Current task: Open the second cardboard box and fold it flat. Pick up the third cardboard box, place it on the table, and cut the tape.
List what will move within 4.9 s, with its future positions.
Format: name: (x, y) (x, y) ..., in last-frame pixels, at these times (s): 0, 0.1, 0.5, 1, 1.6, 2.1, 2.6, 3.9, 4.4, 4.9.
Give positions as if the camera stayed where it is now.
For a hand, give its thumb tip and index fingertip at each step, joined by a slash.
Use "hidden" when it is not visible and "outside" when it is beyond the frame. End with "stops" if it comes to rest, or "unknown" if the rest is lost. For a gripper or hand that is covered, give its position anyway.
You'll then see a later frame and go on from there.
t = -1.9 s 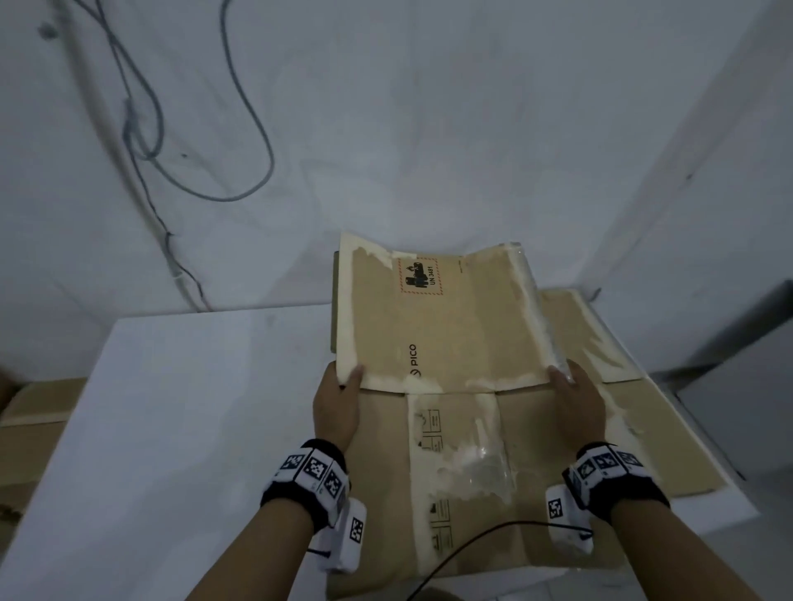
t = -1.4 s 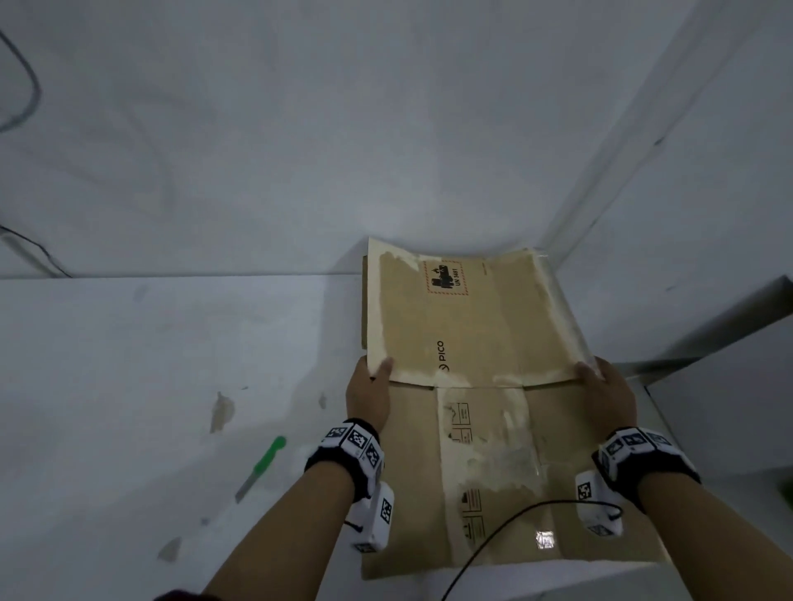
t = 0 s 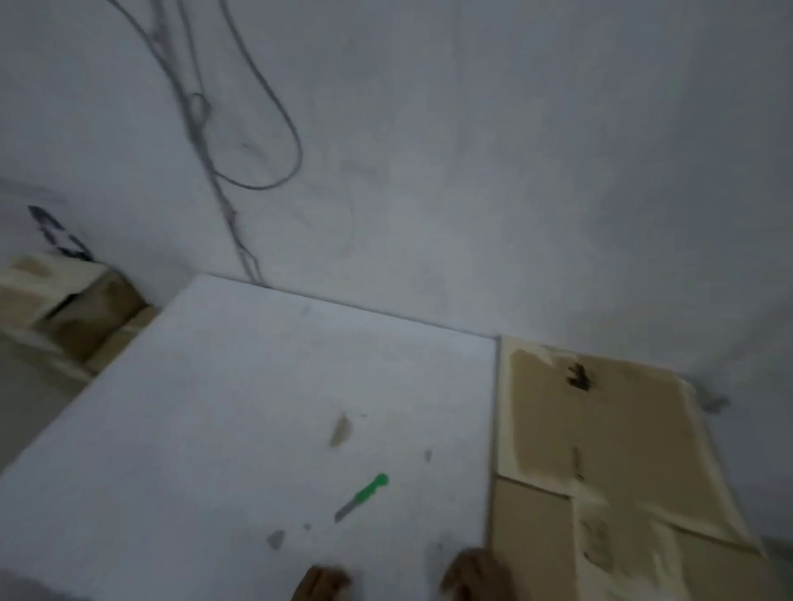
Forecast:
taped cardboard box with white label: (124, 340) (124, 340) (124, 340) (124, 340) (124, 340) (124, 340) (129, 330) (72, 399) outside outside

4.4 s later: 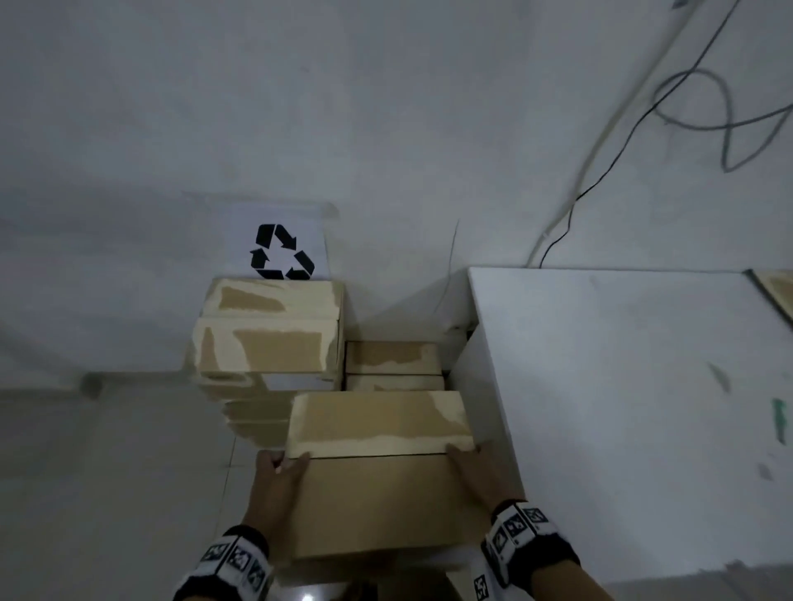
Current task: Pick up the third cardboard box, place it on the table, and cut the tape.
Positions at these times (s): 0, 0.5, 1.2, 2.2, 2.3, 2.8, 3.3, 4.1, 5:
taped cardboard box with white label: (382, 471) (473, 348) (735, 309) (649, 363) (644, 362) (657, 365) (688, 364) (676, 368) (668, 370)
green utility knife: (779, 420) (779, 420) (779, 420) (779, 420) (779, 420) (774, 428) outside (650, 294) (647, 296)
left hand: (310, 452)/(290, 461) (384, 328)/(364, 306) (727, 272)/(603, 287) (630, 318)/(574, 326) (625, 329)/(564, 333) (638, 336)/(590, 335) (701, 338)/(659, 306) (676, 338)/(654, 317) (673, 335)/(653, 317)
right hand: (443, 441)/(463, 451) (583, 330)/(578, 331) outside (776, 438)/(766, 434) (777, 440)/(783, 430) (752, 432)/(776, 438) outside (641, 294)/(641, 297) (645, 299)/(642, 302)

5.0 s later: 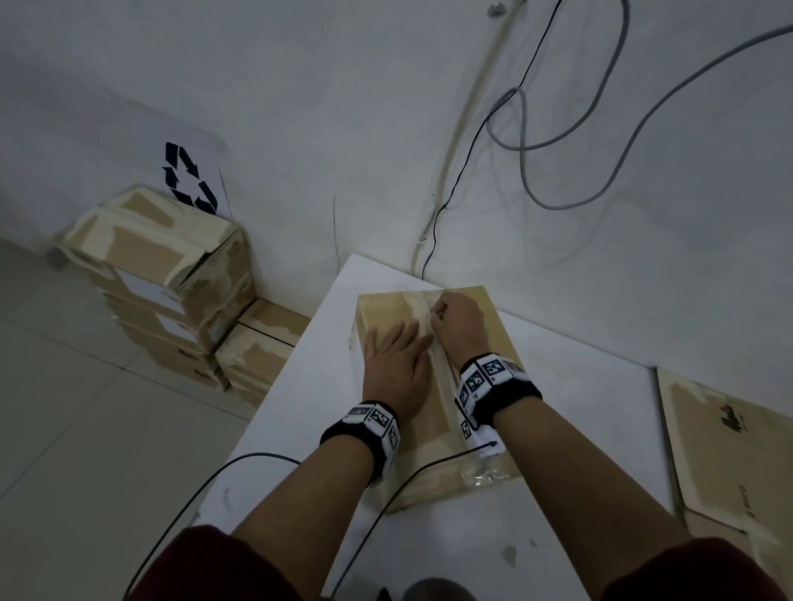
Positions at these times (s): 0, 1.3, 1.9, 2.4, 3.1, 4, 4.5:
taped cardboard box with white label: (434, 394) (461, 406) (465, 418) (461, 413) (469, 413) (481, 423) (481, 425)
green utility knife: (437, 311) hidden (535, 509) (564, 508) (571, 525) (565, 530) (561, 536)
left hand: (424, 349)/(431, 331) (464, 431)/(458, 395) (498, 503)/(488, 440) (489, 518)/(505, 445) (492, 522)/(517, 462) (488, 527)/(520, 476) (489, 527)/(519, 475)
right hand: (439, 314)/(435, 317) (487, 435)/(482, 435) (514, 484)/(510, 481) (542, 484)/(534, 487) (539, 493)/(543, 499) (546, 503)/(546, 510) (538, 508)/(540, 517)

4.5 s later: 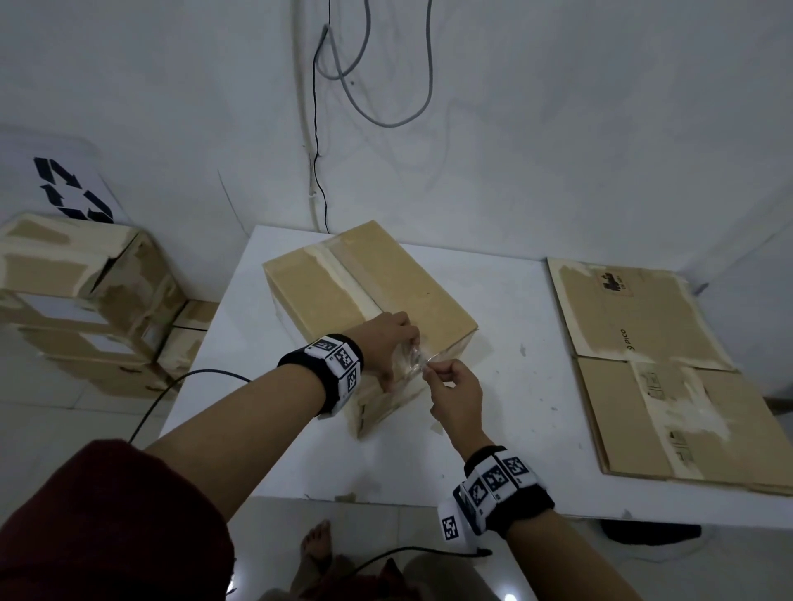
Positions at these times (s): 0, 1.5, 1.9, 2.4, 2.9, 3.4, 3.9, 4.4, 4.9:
taped cardboard box with white label: (369, 316) (363, 332) (363, 329) (362, 334) (363, 335) (364, 334) (364, 334) (366, 329) (365, 371)
green utility knife: (434, 371) (441, 402) (456, 412) (427, 415) (416, 410) (416, 412) (429, 390) (468, 382) (467, 351)
left hand: (390, 391)/(412, 349) (395, 337)/(398, 346) (382, 353)/(381, 326) (384, 360)/(365, 350) (380, 363)/(360, 353) (380, 363)/(356, 355) (381, 362)/(352, 356) (404, 348)/(376, 334) (345, 370)/(329, 356)
right hand: (428, 366)/(430, 373) (426, 398)/(425, 397) (437, 400)/(436, 399) (410, 408)/(410, 405) (403, 400)/(401, 406) (406, 402)/(404, 405) (420, 383)/(418, 387) (457, 375)/(458, 370) (469, 356)/(469, 353)

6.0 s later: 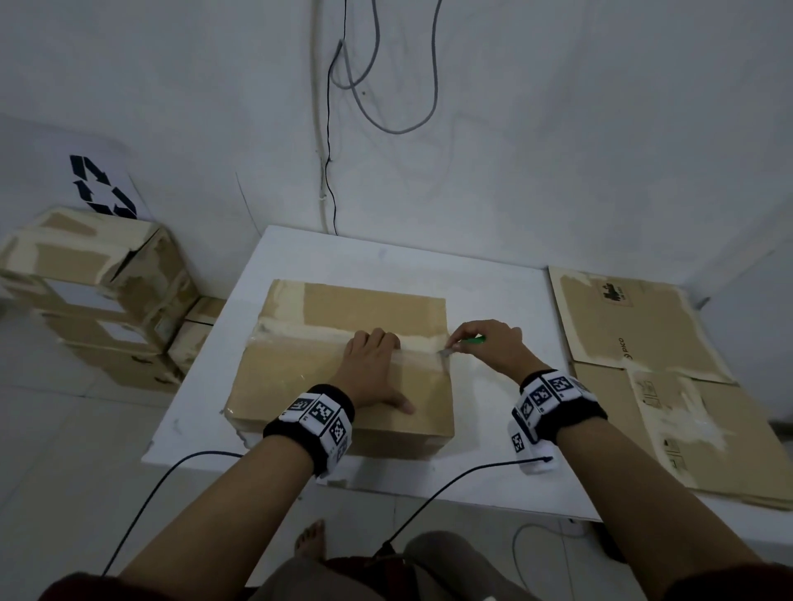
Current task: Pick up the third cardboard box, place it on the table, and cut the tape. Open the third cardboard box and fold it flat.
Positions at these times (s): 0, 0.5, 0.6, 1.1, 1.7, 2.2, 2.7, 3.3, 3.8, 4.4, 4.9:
taped cardboard box with white label: (344, 366) (348, 338) (347, 332) (344, 348) (348, 341) (344, 339) (344, 330) (343, 331) (346, 332) (348, 317) (352, 336)
green utility knife: (466, 343) (455, 379) (461, 370) (459, 353) (464, 313) (451, 297) (449, 292) (446, 296) (444, 303) (474, 367) (479, 390)
left hand: (416, 409)/(396, 347) (406, 385)/(391, 315) (402, 369)/(390, 312) (397, 412)/(382, 359) (420, 367)/(409, 366) (418, 300)/(417, 300) (415, 295)/(417, 290) (415, 295)/(418, 291) (412, 293)/(416, 289) (376, 218)/(390, 236) (350, 279)/(325, 236)
right hand: (455, 344)/(452, 348) (457, 382)/(452, 381) (465, 371)/(459, 370) (462, 351)/(460, 352) (467, 315)/(466, 315) (455, 298)/(454, 298) (454, 293)/(452, 293) (451, 299)/(448, 297) (445, 304)/(444, 308) (471, 363)/(479, 372) (395, 264)/(416, 237)

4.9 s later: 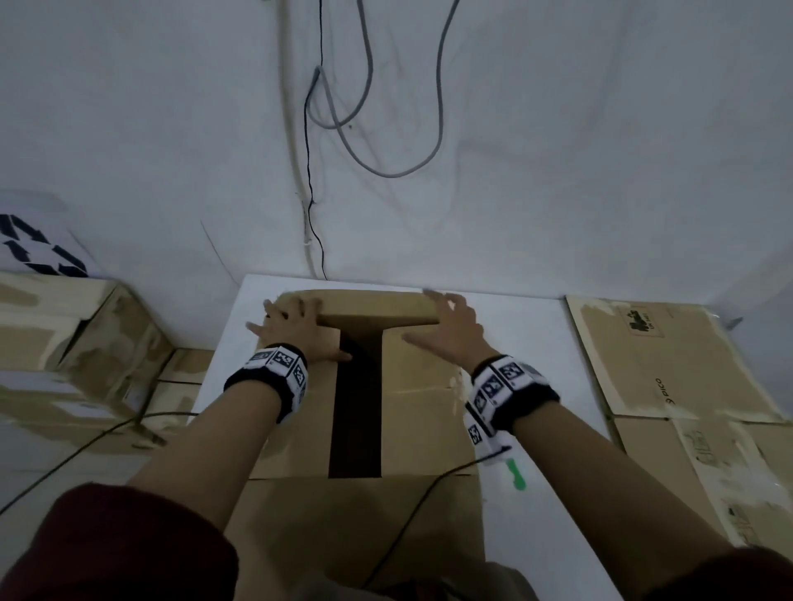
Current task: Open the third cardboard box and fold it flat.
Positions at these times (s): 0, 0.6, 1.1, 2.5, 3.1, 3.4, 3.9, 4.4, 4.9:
taped cardboard box with white label: (359, 427) (354, 412) (357, 428) (346, 417) (381, 432) (383, 434) (383, 445) (378, 418) (364, 382)
left hand: (351, 354)/(315, 299) (257, 293)/(258, 281) (252, 416)/(215, 388) (226, 438)/(254, 433) (415, 417)/(330, 345) (403, 421)/(321, 359) (308, 459)/(304, 481) (298, 302)/(284, 306) (381, 394)/(315, 322)
right hand: (405, 335)/(425, 295) (440, 313)/(438, 304) (473, 432)/(477, 404) (425, 400)/(430, 388) (448, 406)/(431, 408) (422, 439)/(426, 419) (412, 420)/(423, 402) (420, 428)/(424, 403) (398, 335)/(417, 339)

